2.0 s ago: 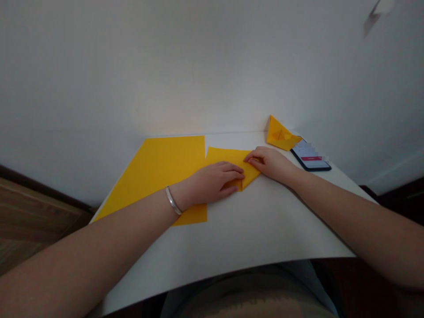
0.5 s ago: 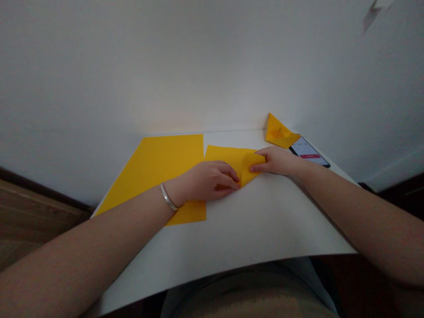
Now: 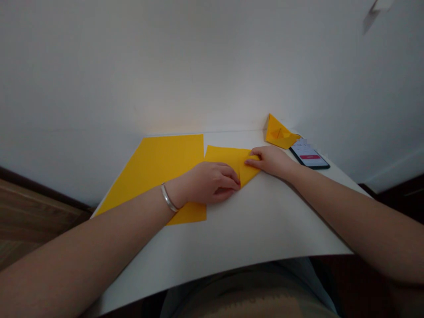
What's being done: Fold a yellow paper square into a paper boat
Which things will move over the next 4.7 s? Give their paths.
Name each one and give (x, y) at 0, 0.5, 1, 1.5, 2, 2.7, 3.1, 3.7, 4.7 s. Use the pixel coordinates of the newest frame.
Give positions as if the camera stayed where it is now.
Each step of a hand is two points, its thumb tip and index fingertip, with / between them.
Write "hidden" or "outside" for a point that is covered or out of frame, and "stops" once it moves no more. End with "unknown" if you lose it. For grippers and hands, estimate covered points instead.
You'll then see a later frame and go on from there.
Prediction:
partly folded yellow paper: (235, 163) (235, 163) (235, 163) (236, 162) (236, 163) (235, 158) (230, 155) (232, 158) (234, 155)
left hand: (233, 191)/(239, 193) (231, 190)/(238, 193) (232, 189)/(239, 189) (234, 187)/(246, 190) (229, 190)/(244, 193) (231, 180)/(235, 175) (224, 170)/(220, 167) (224, 176)/(220, 169) (225, 173)/(221, 176)
right hand: (245, 161)/(251, 162) (244, 161)/(249, 161) (245, 161)/(249, 161) (246, 161)/(249, 161) (246, 161)/(249, 160) (250, 156)/(255, 158) (248, 167)/(247, 169) (255, 178)/(259, 178) (245, 158)/(253, 161)

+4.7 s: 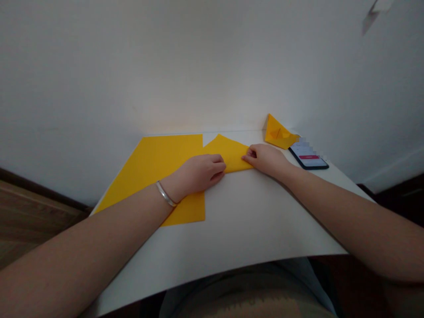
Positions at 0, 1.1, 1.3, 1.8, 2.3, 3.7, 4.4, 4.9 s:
left hand: (223, 173)/(219, 176) (232, 180)/(237, 181) (233, 178)/(238, 178) (235, 174)/(240, 171) (236, 178)/(238, 170) (236, 177)/(241, 163) (234, 178)/(245, 170) (233, 178)/(244, 170)
right hand: (244, 158)/(251, 161) (246, 157)/(252, 159) (246, 157)/(252, 158) (246, 157)/(252, 158) (246, 157)/(252, 157) (241, 177)/(234, 180) (254, 170)/(256, 177) (266, 164)/(266, 169)

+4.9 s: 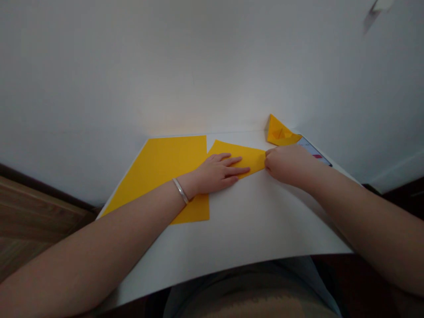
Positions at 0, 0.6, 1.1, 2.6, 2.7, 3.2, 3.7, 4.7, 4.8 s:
partly folded yellow paper: (240, 157) (241, 157) (241, 154) (238, 152) (238, 150) (237, 150) (234, 150) stops
left hand: (238, 178)/(249, 170) (237, 179)/(245, 166) (238, 177)/(241, 171) (236, 170)/(231, 171) (236, 168)/(231, 169) (231, 164)/(227, 168) (220, 155)/(219, 158) (221, 161)/(221, 162) (222, 161)/(222, 163)
right hand: (270, 164)/(270, 169) (274, 161)/(276, 166) (249, 173)/(246, 175) (245, 168)/(245, 170) (244, 168)/(243, 169) (249, 163)/(247, 165) (261, 153)/(262, 154) (258, 157)/(254, 157) (256, 159)/(252, 158)

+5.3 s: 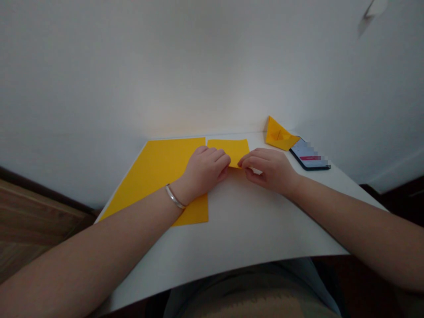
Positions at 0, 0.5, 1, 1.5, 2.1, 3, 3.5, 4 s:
partly folded yellow paper: (232, 151) (241, 154) (234, 122) (224, 139) (232, 165) (234, 165) (235, 169) (235, 169)
left hand: (225, 166)/(223, 167) (214, 165)/(214, 165) (214, 151)/(211, 153) (220, 156)/(222, 147) (203, 151)/(196, 133) (222, 170)/(226, 160) (228, 179)/(231, 163) (233, 189)/(232, 165)
right hand: (246, 169)/(242, 172) (263, 152)/(257, 151) (258, 151)/(265, 121) (248, 156)/(255, 136) (254, 166)/(248, 147) (257, 165)/(247, 165) (253, 174)/(249, 175) (252, 165)/(263, 168)

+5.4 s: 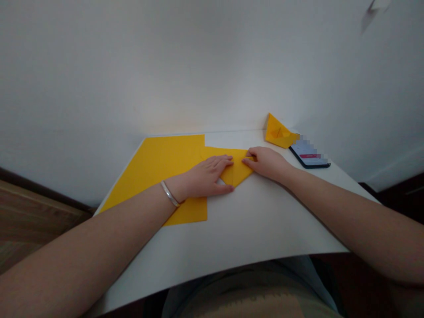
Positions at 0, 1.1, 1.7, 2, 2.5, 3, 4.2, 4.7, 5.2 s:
right hand: (244, 160)/(248, 161) (243, 160)/(248, 160) (243, 160)/(248, 159) (244, 159)/(243, 157) (242, 180)/(236, 185) (243, 182)/(235, 187) (268, 160)/(267, 164) (269, 160)/(270, 164) (269, 156)/(268, 161)

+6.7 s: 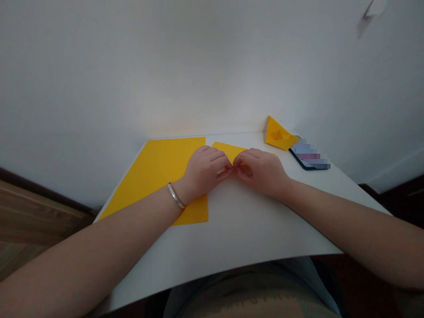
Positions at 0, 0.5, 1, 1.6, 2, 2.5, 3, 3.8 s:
partly folded yellow paper: (232, 153) (232, 155) (231, 153) (229, 151) (229, 152) (234, 171) (228, 171) (233, 169)
left hand: (232, 168)/(227, 169) (225, 165)/(223, 167) (214, 155)/(215, 156) (208, 153)/(209, 153) (215, 160)/(217, 152) (215, 167)/(230, 167) (216, 157)/(225, 156) (234, 187)/(232, 172)
right hand: (238, 168)/(238, 168) (247, 164)/(245, 165) (258, 156)/(256, 156) (263, 157)/(262, 156) (255, 160)/(254, 159) (249, 174)/(237, 167) (252, 172)/(248, 169) (242, 186)/(238, 175)

